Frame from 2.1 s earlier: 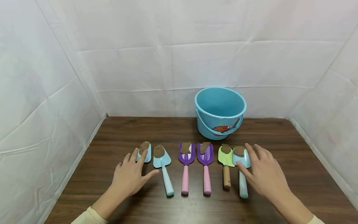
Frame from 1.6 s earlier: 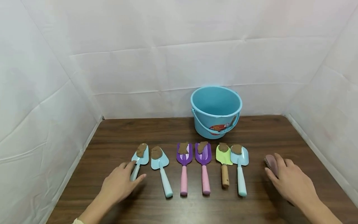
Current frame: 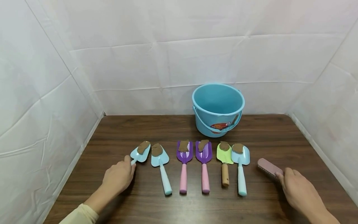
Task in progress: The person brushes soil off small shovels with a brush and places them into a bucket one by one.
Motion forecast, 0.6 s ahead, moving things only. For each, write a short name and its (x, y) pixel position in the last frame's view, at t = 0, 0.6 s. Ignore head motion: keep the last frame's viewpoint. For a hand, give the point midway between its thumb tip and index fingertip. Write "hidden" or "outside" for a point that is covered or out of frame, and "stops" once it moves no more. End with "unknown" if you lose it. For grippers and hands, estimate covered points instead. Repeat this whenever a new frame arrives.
pink scrub brush: (271, 169) (242, 174)
right hand: (280, 175) (252, 172)

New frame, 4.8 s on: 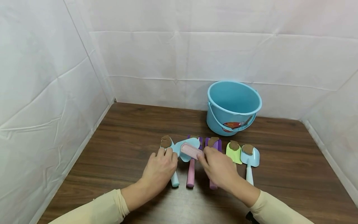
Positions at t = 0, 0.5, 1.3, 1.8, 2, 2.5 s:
pink scrub brush: (193, 152) (203, 144) (200, 148) (195, 153) (207, 143) (206, 148)
right hand: (203, 156) (211, 150) (208, 154) (204, 157) (213, 150) (214, 153)

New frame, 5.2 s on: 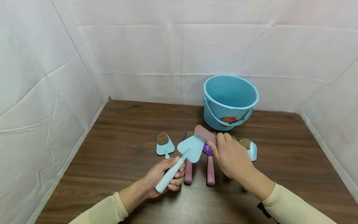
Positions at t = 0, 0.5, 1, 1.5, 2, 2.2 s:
pink scrub brush: (207, 136) (195, 147) (197, 146) (211, 137) stops
right hand: (214, 145) (206, 154) (207, 153) (218, 146) stops

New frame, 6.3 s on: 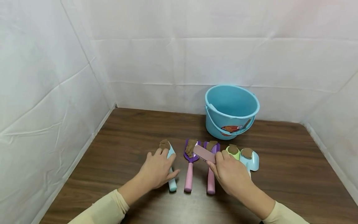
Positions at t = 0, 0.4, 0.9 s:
left hand: (178, 162) (179, 166) (174, 169)

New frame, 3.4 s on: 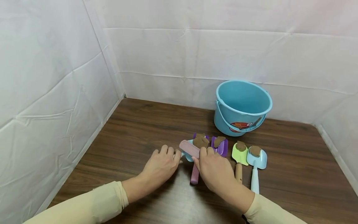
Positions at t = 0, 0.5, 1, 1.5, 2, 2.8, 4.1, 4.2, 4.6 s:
pink scrub brush: (192, 150) (200, 144) (191, 150) (190, 148) (200, 142) (206, 140) (200, 147) (205, 143) (194, 153)
left hand: (179, 154) (178, 159) (176, 160) (173, 159) (173, 160) (174, 161) (178, 162) stops
right hand: (200, 157) (207, 152) (199, 157) (199, 155) (208, 149) (212, 147) (209, 153) (212, 150) (205, 158)

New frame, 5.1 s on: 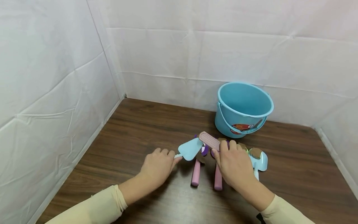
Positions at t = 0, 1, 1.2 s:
light blue shovel: (181, 155) (186, 162) (186, 163)
pink scrub brush: (211, 141) (192, 153) (192, 153)
left hand: (176, 160) (185, 165) (185, 167)
right hand: (219, 149) (202, 160) (203, 160)

